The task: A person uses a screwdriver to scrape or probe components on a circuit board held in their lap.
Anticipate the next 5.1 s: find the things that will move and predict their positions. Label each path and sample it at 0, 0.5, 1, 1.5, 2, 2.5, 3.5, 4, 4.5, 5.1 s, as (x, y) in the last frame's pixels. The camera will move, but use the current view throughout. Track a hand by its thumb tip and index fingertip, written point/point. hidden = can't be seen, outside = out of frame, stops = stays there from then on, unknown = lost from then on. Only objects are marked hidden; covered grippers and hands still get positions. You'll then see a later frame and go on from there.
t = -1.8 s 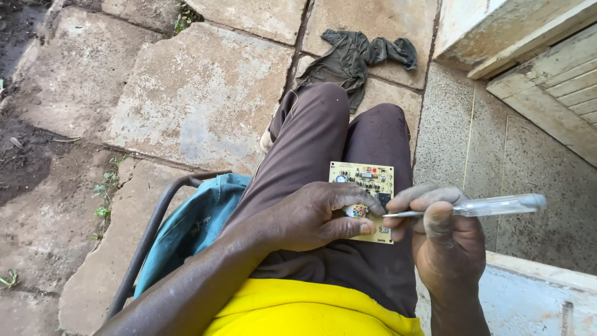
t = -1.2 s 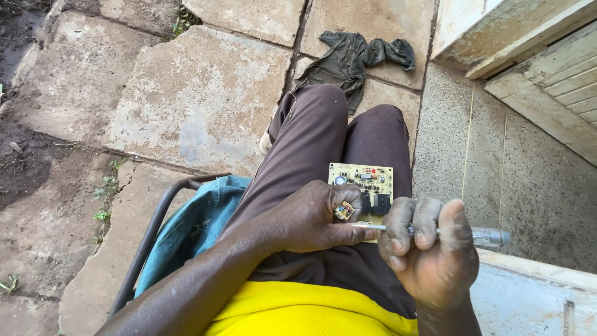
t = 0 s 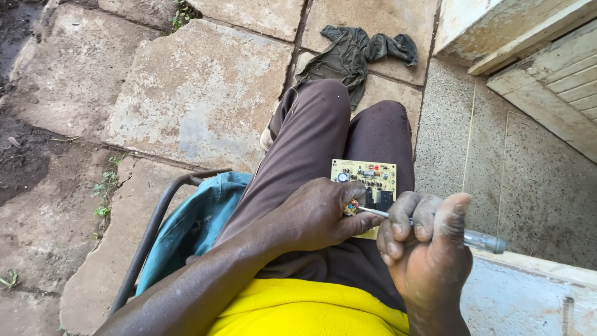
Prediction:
clear-handled tester screwdriver: (434, 228) (425, 223) (420, 222) (420, 231) (420, 222) (417, 219) (447, 218) (431, 213) (438, 219) (406, 230)
white connector plug with coloured wire stubs: (351, 208) (349, 210) (348, 220) (347, 222) (346, 208) (345, 196) (343, 185) (347, 177) (350, 176) (343, 172)
left hand: (379, 220)/(352, 212) (373, 220)/(353, 218) (369, 235)/(354, 234) (370, 236)/(354, 240) (372, 224)/(355, 225) (369, 207)/(356, 202) (351, 204)/(363, 188) (347, 185)/(363, 181) (353, 190)/(369, 175) (346, 187)/(360, 167)
right hand: (463, 199)/(423, 237) (452, 189)/(420, 232) (436, 182)/(420, 232) (427, 192)/(418, 244) (439, 185)/(416, 231) (437, 204)/(408, 232) (434, 212)/(423, 199) (403, 205)/(402, 188) (450, 213)/(407, 192) (384, 220)/(394, 209)

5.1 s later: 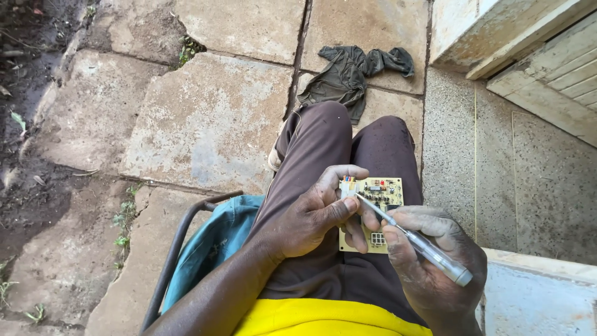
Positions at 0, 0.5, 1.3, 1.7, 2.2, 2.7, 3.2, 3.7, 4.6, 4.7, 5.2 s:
clear-handled tester screwdriver: (414, 239) (415, 236) (376, 243) (412, 220) (378, 236) (364, 237) (396, 228) (420, 216) (437, 239) (435, 239) (417, 246)
white connector plug with coloured wire stubs: (349, 188) (353, 197) (346, 187) (351, 183) (338, 180) (336, 180) (334, 189) (346, 196) (360, 201) (359, 201) (353, 198)
left hand: (353, 201)/(365, 181) (362, 208)/(370, 192) (351, 192)/(363, 168) (347, 189)/(365, 159) (330, 171)/(351, 162) (325, 174)/(350, 173) (327, 180)/(350, 184) (341, 193)/(363, 188) (362, 213)/(379, 190) (361, 212)/(379, 193) (354, 207)/(373, 194)
right hand: (391, 231)/(400, 220) (388, 221)/(395, 216) (358, 235)/(367, 221) (384, 212)/(387, 204) (356, 227)/(363, 213) (343, 232)/(350, 220) (374, 227)/(372, 215) (406, 219)/(396, 199) (422, 242)/(414, 225) (419, 241)/(412, 227) (395, 241)/(386, 222)

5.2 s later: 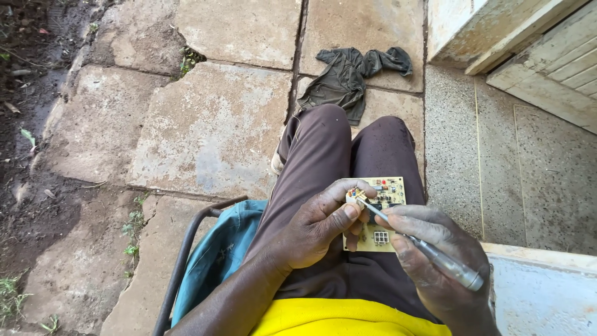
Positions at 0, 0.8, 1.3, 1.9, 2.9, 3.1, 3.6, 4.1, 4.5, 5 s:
clear-handled tester screwdriver: (420, 243) (424, 240) (426, 235) (385, 255) (418, 245) (414, 245) (417, 254) (416, 253) (427, 244) (427, 245)
white connector plug with coloured wire stubs: (355, 198) (350, 199) (352, 204) (343, 200) (359, 196) (359, 195) (365, 205) (360, 199) stops
left hand: (357, 207)/(375, 193) (344, 201)/(375, 189) (349, 205)/(370, 204) (339, 199)/(364, 201) (369, 210)/(364, 192) (367, 204)/(367, 191) (367, 211)/(369, 200) (371, 210)/(361, 198) (356, 196)/(354, 196) (358, 206)/(374, 191)
right hand: (398, 239)/(388, 220) (406, 230)/(400, 217) (398, 221)/(392, 209) (366, 244)/(365, 228) (396, 233)/(393, 215) (392, 232)/(386, 219) (391, 232)/(392, 219) (396, 240)/(396, 224) (408, 239)/(404, 223) (409, 239)/(406, 218)

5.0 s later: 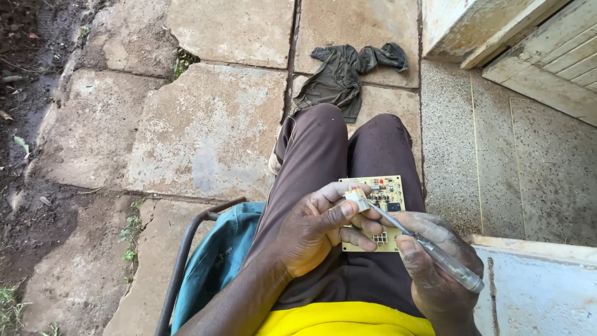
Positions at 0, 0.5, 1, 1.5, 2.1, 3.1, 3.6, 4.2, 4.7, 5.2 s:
clear-handled tester screwdriver: (425, 245) (420, 245) (414, 248) (404, 243) (387, 250) (418, 241) (420, 241) (458, 240) (411, 217) (416, 218)
white connector plug with coloured wire stubs: (356, 199) (356, 202) (352, 202) (346, 198) (346, 194) (351, 206) (353, 206) (355, 208) (364, 218) (368, 221)
left hand: (355, 207)/(371, 192) (354, 206)/(369, 192) (348, 204)/(363, 194) (343, 204)/(358, 190) (344, 200)/(357, 188) (357, 215)/(367, 201) (359, 219)/(365, 201) (367, 222)/(368, 195) (368, 226)/(376, 201) (372, 229)/(380, 203)
right hand: (407, 240)/(404, 218) (404, 241)/(401, 220) (393, 239)/(390, 220) (381, 240)/(383, 222) (365, 240)/(367, 222) (395, 238)/(393, 224) (391, 239)/(389, 223) (444, 227)/(422, 231) (380, 221)/(376, 216) (387, 221)/(382, 223)

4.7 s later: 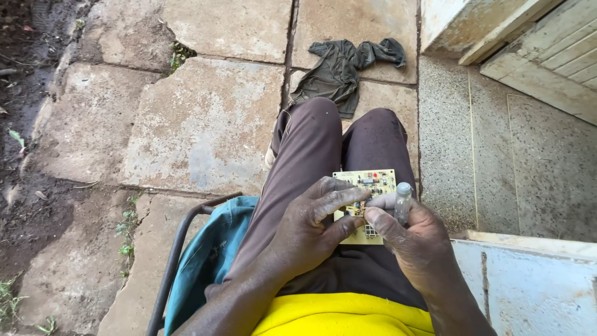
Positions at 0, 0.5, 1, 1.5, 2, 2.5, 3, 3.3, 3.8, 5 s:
clear-handled tester screwdriver: (402, 209) (407, 210) (417, 207) (416, 208) (417, 210) (418, 210) (437, 214) (432, 215) (431, 204) (389, 219)
small cream plastic retaining clip: (364, 211) (368, 214) (381, 208) (380, 210) (382, 214) (383, 214) (407, 221) (404, 224) (405, 215) hidden
small cream plastic retaining clip: hidden hidden (349, 205) (350, 210) (346, 209) (347, 202) (347, 202) (349, 204) (348, 203) (367, 212)
right hand: (372, 214)/(368, 209) (379, 213)/(374, 215) (394, 214)/(389, 211) (393, 214)/(386, 210) (395, 218)/(386, 211) (397, 217)/(388, 214) (419, 220)/(410, 219) (413, 221)/(405, 219) (416, 211)/(410, 214) (367, 223)/(364, 208)

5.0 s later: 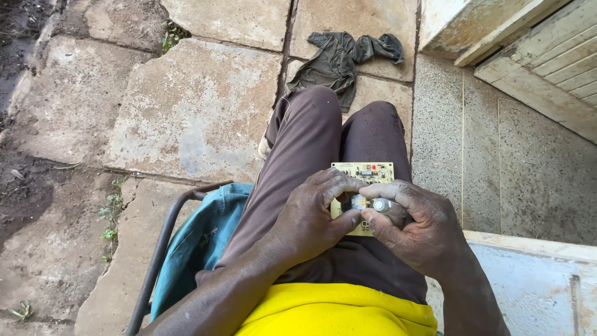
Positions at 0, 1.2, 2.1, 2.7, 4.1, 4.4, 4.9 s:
clear-handled tester screwdriver: (389, 210) (429, 208) (435, 242) (446, 231) (387, 227) (388, 227) (413, 223)
small cream plastic retaining clip: (368, 203) hidden (404, 234) (401, 226) hidden hidden hidden
right hand: (366, 213)/(365, 198) (394, 211)/(390, 190) (408, 246)/(424, 252) (412, 228)/(415, 221) (368, 213)/(371, 204) (371, 213)/(373, 205) (383, 213)/(387, 202)

